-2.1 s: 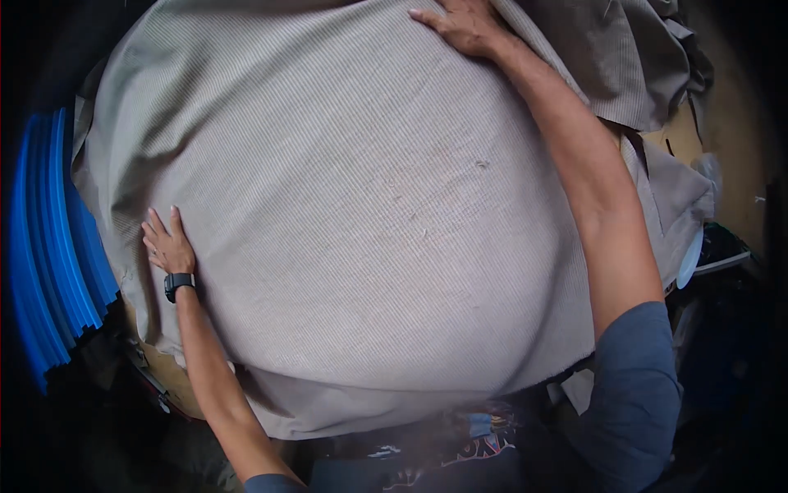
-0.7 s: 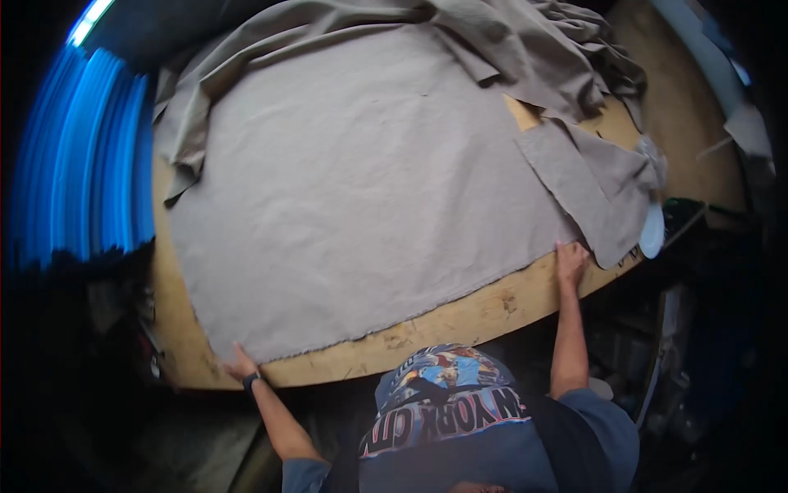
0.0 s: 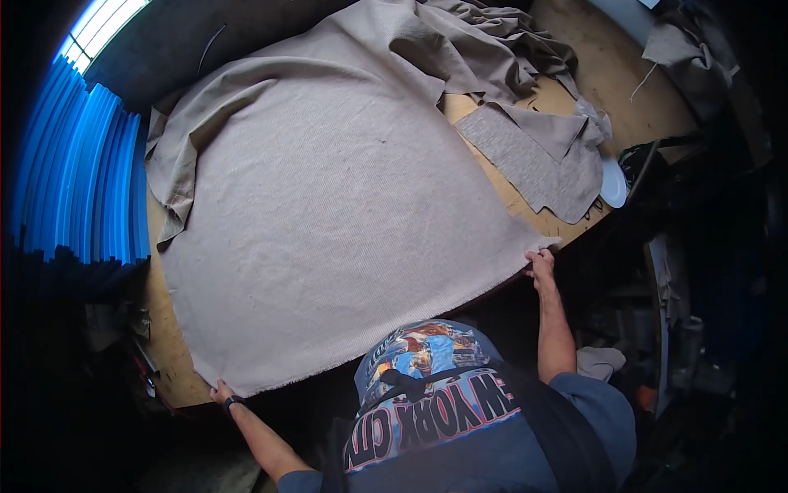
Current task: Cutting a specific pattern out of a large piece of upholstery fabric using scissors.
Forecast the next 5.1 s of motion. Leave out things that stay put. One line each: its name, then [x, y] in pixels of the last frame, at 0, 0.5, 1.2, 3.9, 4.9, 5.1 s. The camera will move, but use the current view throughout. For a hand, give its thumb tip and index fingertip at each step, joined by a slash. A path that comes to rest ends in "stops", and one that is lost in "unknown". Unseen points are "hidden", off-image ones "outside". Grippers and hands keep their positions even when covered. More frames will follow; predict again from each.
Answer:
large grey upholstery fabric: [326, 173] [340, 151] [355, 139] stops
cut grey fabric pattern piece: [542, 158] [542, 158] [530, 137] [405, 238] [379, 221] [379, 220]
left hand: [218, 375]/[214, 380] [225, 388]/[211, 399] [380, 303]/[367, 288] [326, 307]/[307, 282] [289, 262]/[274, 262] [298, 277]/[281, 275]
right hand: [527, 251]/[531, 248] [555, 241]/[555, 239] [563, 150]/[562, 155] [471, 254]/[471, 249] [471, 213]/[475, 215] [463, 166]/[464, 170]

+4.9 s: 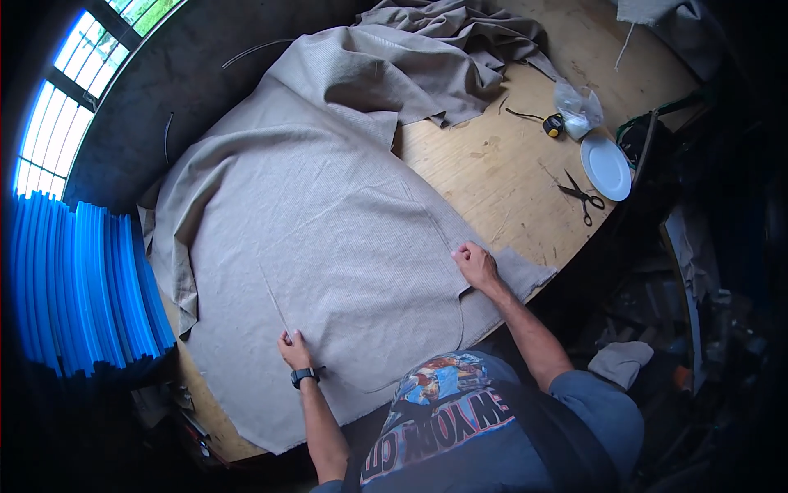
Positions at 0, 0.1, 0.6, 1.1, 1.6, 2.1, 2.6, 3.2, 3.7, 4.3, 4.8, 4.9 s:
large grey upholstery fabric: [295, 179] [295, 179] [286, 168] [347, 138] stops
cut grey fabric pattern piece: [367, 277] [366, 278] [363, 290] [360, 293] [372, 277] [368, 286] [323, 212] [375, 258] [385, 268] [379, 272] stops
left hand: [296, 330]/[284, 330] [306, 343]/[291, 343] [316, 356]/[301, 356] [310, 357]/[298, 355] [326, 322]/[315, 318] [326, 355]/[327, 349] [207, 286]/[210, 279] [347, 344]/[349, 353] [362, 363]/[362, 367] [299, 321]/[288, 330] [306, 326]/[292, 333] [325, 336]/[307, 344]
right hand: [455, 253]/[461, 253] [438, 204]/[440, 206] [411, 100]/[415, 97] [452, 133]/[457, 113] [447, 320]/[455, 297] [428, 327]/[430, 319] [383, 146]/[377, 141] [453, 280]/[456, 281] [468, 311]/[468, 311] [467, 234]/[474, 224] [406, 170]/[405, 156] [404, 171]/[399, 155]

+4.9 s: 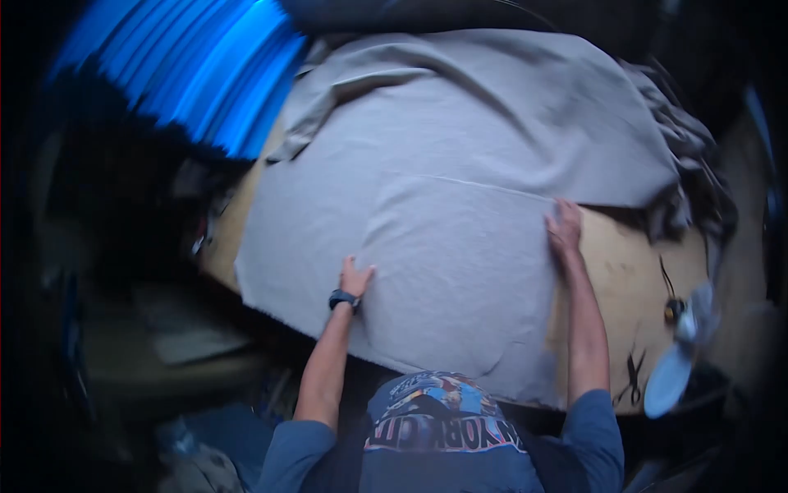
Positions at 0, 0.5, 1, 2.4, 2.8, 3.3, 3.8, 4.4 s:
cut grey fabric pattern piece: [458, 271] [445, 243] [440, 236] [453, 265] [458, 272] stops
left hand: [372, 268]/[352, 259] [404, 336]/[393, 328] [407, 337]/[398, 333] [423, 356]/[425, 354] [422, 361]/[421, 365] [438, 368]/[434, 373] [409, 369]/[412, 368] [397, 359]/[373, 359]
right hand: [551, 217]/[559, 202] [549, 193]/[556, 181] [544, 189]/[551, 174] [547, 194]/[545, 189] [539, 203]/[538, 196] [541, 194]/[541, 191] [544, 191]/[545, 190] [552, 190]/[548, 188]

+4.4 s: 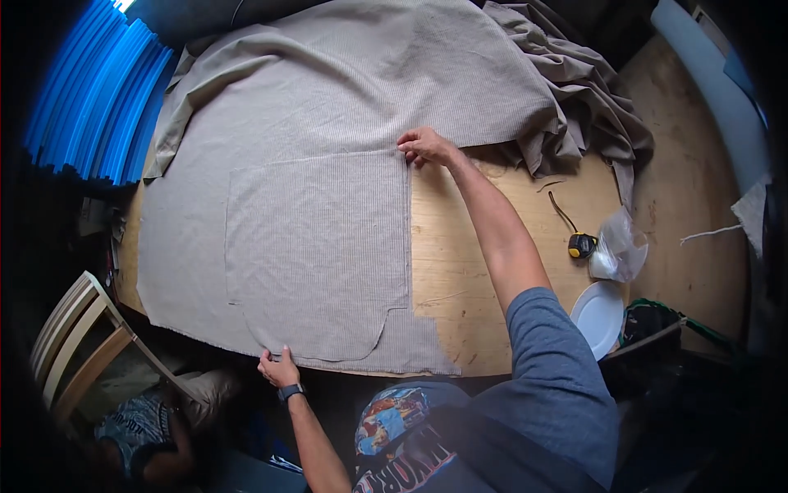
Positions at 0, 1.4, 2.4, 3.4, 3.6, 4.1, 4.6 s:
large grey upholstery fabric: [332, 123] [332, 123] [332, 123] [324, 125] [318, 133] [299, 123] [291, 144]
left hand: [285, 349]/[264, 353] [281, 343]/[280, 348] [272, 338]/[271, 343] [431, 365]/[426, 349] [422, 355]/[422, 350] [421, 359]/[417, 357] [444, 371]/[439, 368]
right hand: [399, 145]/[398, 145] [409, 307]/[409, 304] [408, 306]/[409, 302] [488, 321]/[489, 318] [510, 255]/[507, 257] [509, 96]/[512, 102] [542, 98]/[547, 104]

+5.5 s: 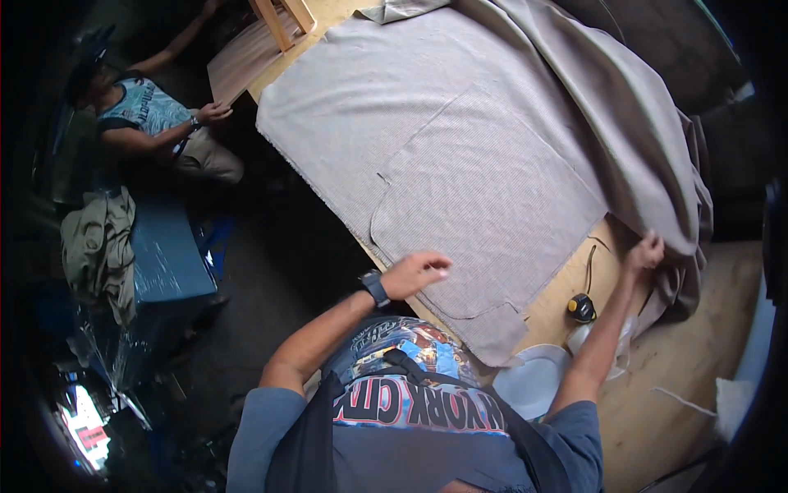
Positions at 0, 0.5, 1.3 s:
large grey upholstery fabric: [499, 80] [478, 75] [496, 76]
left hand: [444, 275]/[450, 266] [333, 152]/[326, 136] [375, 68]/[375, 55]
right hand: [652, 231]/[658, 236] [453, 266]/[477, 246] [429, 251]/[462, 245]

